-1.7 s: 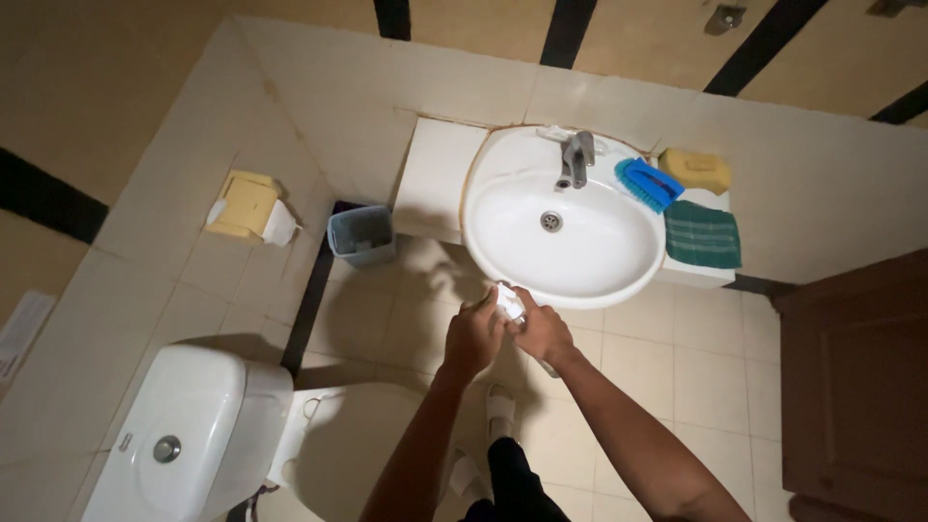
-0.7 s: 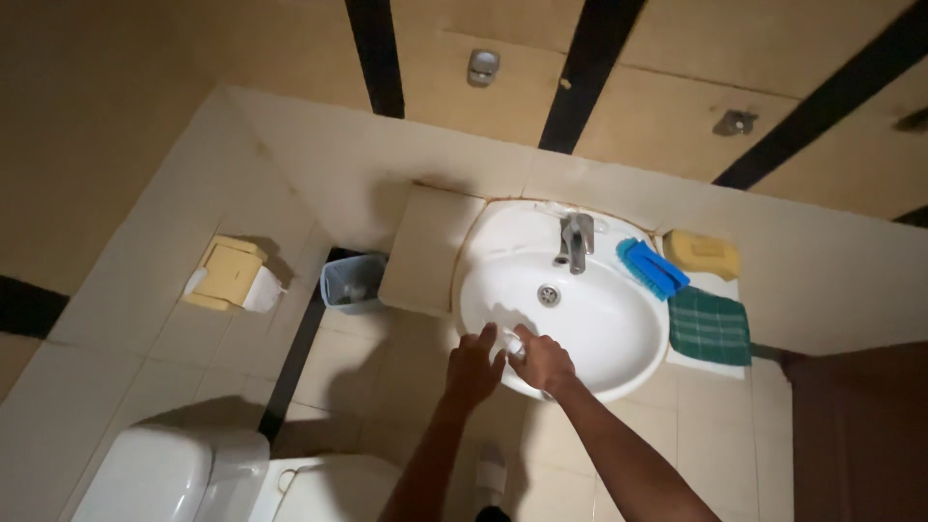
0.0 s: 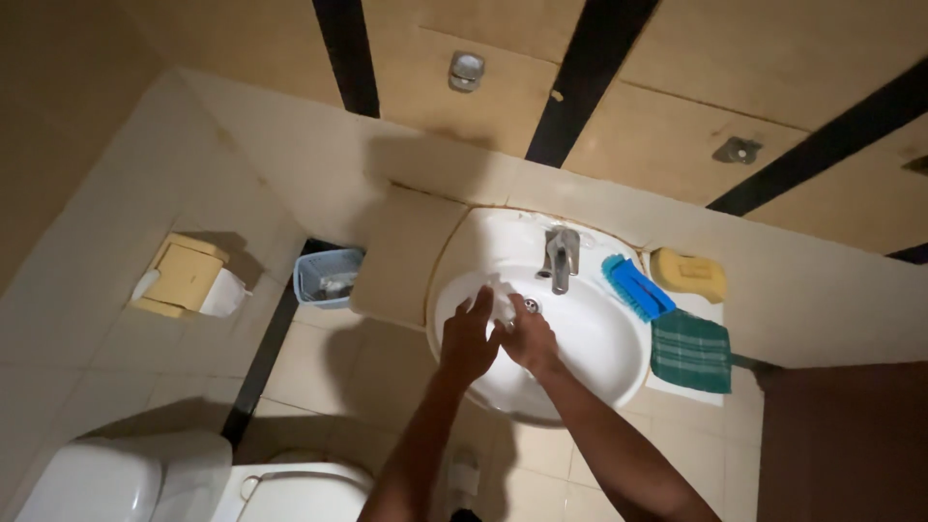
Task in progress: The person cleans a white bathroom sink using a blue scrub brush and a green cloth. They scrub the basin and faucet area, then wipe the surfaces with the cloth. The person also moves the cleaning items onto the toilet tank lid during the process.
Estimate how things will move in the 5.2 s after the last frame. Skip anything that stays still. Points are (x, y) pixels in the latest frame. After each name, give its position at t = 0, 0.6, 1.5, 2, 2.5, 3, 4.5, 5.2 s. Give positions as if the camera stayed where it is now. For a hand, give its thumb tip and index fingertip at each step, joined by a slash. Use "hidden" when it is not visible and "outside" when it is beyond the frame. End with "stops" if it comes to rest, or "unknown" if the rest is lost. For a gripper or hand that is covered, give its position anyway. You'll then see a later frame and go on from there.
clear spray bottle with white trigger: (503, 312) (508, 319) (517, 372) (480, 400) (448, 409) (466, 443) outside (597, 457)
left hand: (498, 327)/(487, 291) (502, 331)/(493, 294) (507, 388)/(500, 341) (473, 424)/(459, 378) (442, 425)/(427, 385) (464, 464)/(443, 419) outside/(585, 516) (587, 478)/(586, 429)
right hand: (496, 324)/(509, 293) (501, 330)/(514, 293) (509, 384)/(524, 345) (473, 419)/(487, 378) (448, 419)/(449, 381) (464, 461)/(469, 411) outside (587, 476)/(603, 437)

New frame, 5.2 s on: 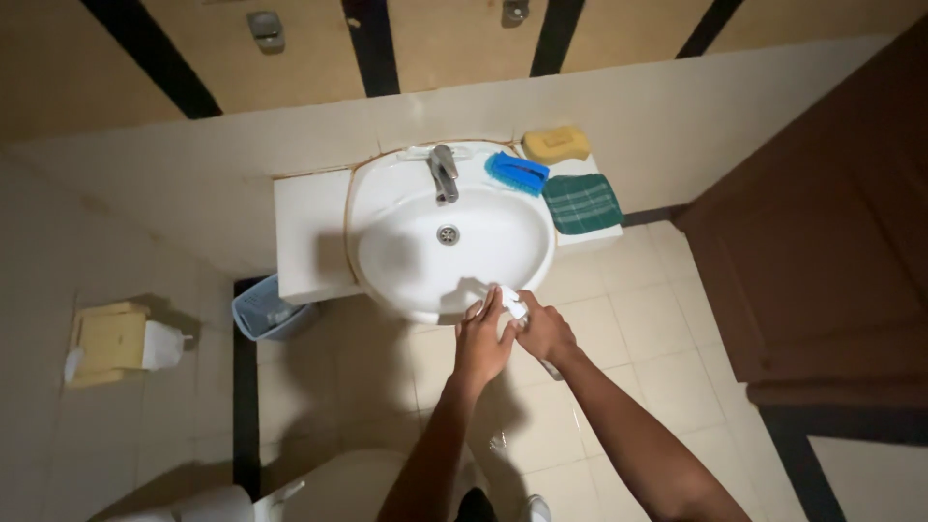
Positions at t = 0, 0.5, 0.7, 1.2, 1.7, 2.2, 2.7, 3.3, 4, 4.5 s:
clear spray bottle with white trigger: (516, 307) (524, 297) (518, 289) (501, 259) (483, 221) (464, 208) (446, 221) (439, 253) (410, 291) (396, 307)
left hand: (513, 325)/(498, 289) (520, 312)/(504, 274) (516, 305)/(498, 267) (497, 277)/(480, 241) (484, 233)/(464, 201) (466, 225)/(445, 190) (450, 237)/(425, 203) (442, 271)/(416, 237) (406, 307)/(377, 275) (396, 324)/(369, 295)
right hand: (514, 325)/(518, 293) (518, 313)/(524, 281) (514, 307)/(518, 268) (498, 278)/(501, 250) (485, 241)/(482, 210) (465, 228)/(458, 191) (450, 236)/(444, 207) (441, 265)/(442, 241) (405, 300)/(403, 278) (392, 323)/(389, 284)

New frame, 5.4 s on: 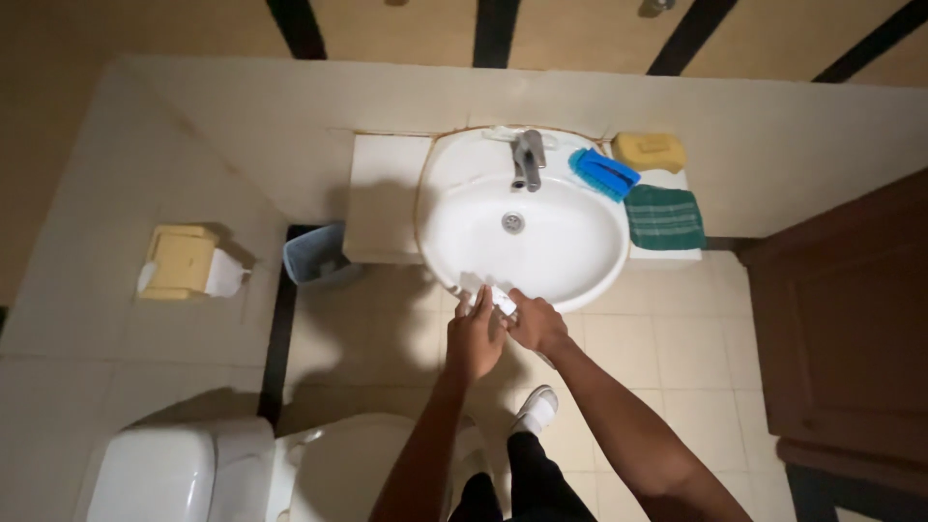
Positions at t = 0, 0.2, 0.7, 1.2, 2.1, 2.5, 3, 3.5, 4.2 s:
clear spray bottle with white trigger: (506, 306) (527, 301) (565, 289) (594, 254) (610, 232) (614, 249) (599, 231) (537, 184) (461, 129)
left hand: (502, 325)/(486, 288) (526, 319)/(510, 279) (565, 305)/(549, 265) (593, 274)/(580, 232) (612, 234)/(597, 213) (613, 239)/(613, 221) (586, 229)/(578, 216) (536, 185)/(531, 172) (455, 123)/(453, 110)
right hand: (504, 323)/(509, 297) (523, 318)/(528, 286) (562, 302)/(569, 280) (590, 270)/(598, 235) (608, 239)/(626, 208) (604, 266)/(624, 216) (604, 240)/(613, 199) (543, 184)/(539, 171) (468, 117)/(462, 102)

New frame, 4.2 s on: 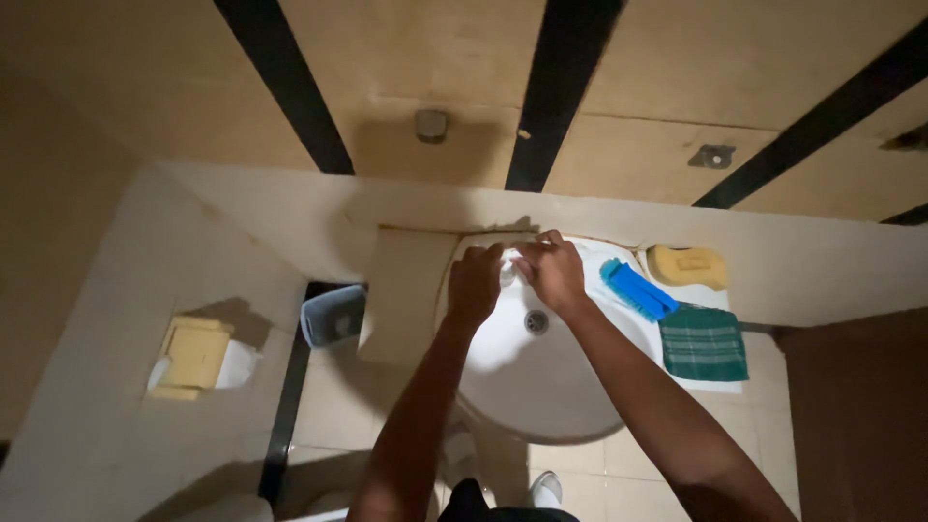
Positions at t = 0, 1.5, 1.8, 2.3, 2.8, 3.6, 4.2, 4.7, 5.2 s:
blue scrub brush: (638, 290) (638, 290) (638, 290) (658, 293) (660, 295) (704, 370) (674, 403) (531, 390) (383, 410)
left hand: (502, 263)/(501, 248) (543, 259)/(534, 214) (641, 307)/(652, 263) (649, 290)/(668, 270) (653, 282)/(664, 279) (691, 368)/(704, 358) (667, 430)/(673, 415) (520, 430)/(519, 413) (359, 455)/(355, 445)
right hand: (516, 261)/(511, 246) (555, 270)/(572, 237) (648, 300)/(673, 276) (683, 318)/(703, 296) (696, 307)/(703, 293) (758, 407)/(769, 395) (737, 461)/(742, 449) (577, 444)/(572, 429) (407, 450)/(392, 445)

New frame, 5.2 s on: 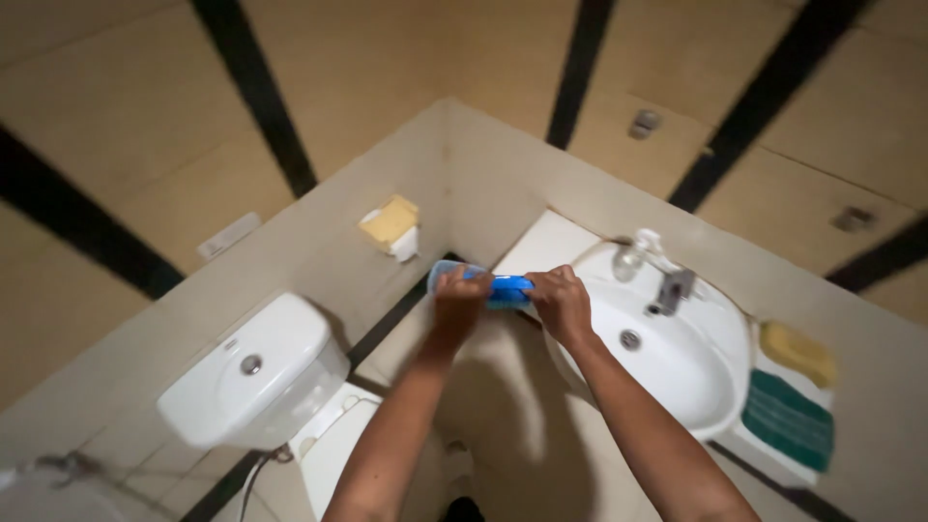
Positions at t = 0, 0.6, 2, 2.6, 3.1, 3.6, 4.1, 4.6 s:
blue scrub brush: (503, 290) (353, 301) (297, 312) (283, 311) (266, 307) stops
left hand: (488, 289)/(489, 282) (333, 309)/(328, 303) (283, 314)/(272, 303) (296, 315)/(256, 296) (341, 332)/(300, 311) (508, 336)/(481, 299) (678, 370)/(668, 324) (761, 430)/(761, 392)
right hand: (529, 293)/(524, 282) (367, 290)/(360, 276) (309, 292)/(289, 272) (331, 299)/(311, 266) (379, 320)/(364, 279) (549, 323)/(551, 277) (739, 385)/(767, 343) (835, 473)/(873, 444)

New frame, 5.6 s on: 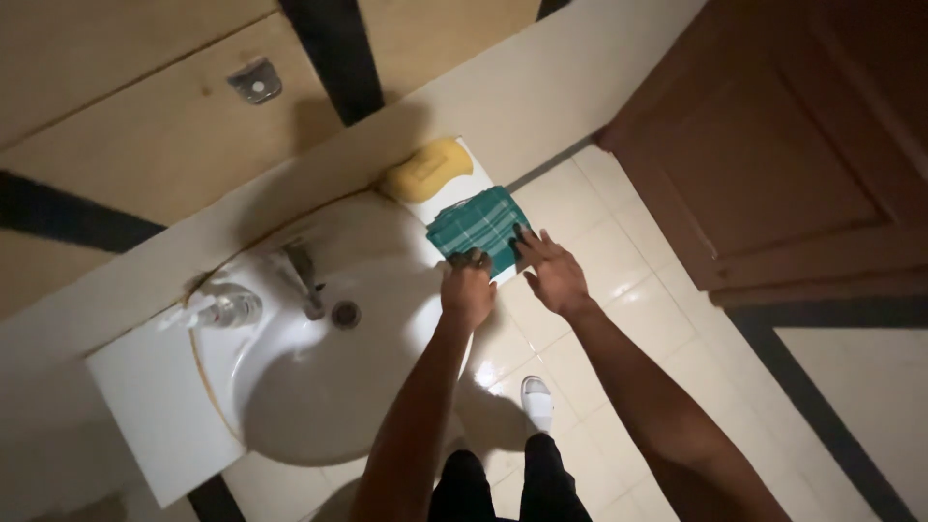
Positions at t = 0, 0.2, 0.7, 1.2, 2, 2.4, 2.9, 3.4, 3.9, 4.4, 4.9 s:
green checked cloth: (478, 229) (483, 229) (481, 224) (467, 225) (385, 291) (255, 467) outside outside outside outside outside
left hand: (495, 286)/(486, 261) (497, 280)/(487, 259) (486, 267)/(486, 262) (483, 274)/(469, 259) (370, 325)/(371, 322) (242, 517)/(230, 499) outside outside outside outside outside
right hand: (530, 275)/(519, 242) (522, 274)/(509, 244) (509, 269)/(503, 244) (499, 255)/(491, 241) (401, 282)/(400, 279) (273, 452)/(243, 454) outside outside outside outside outside

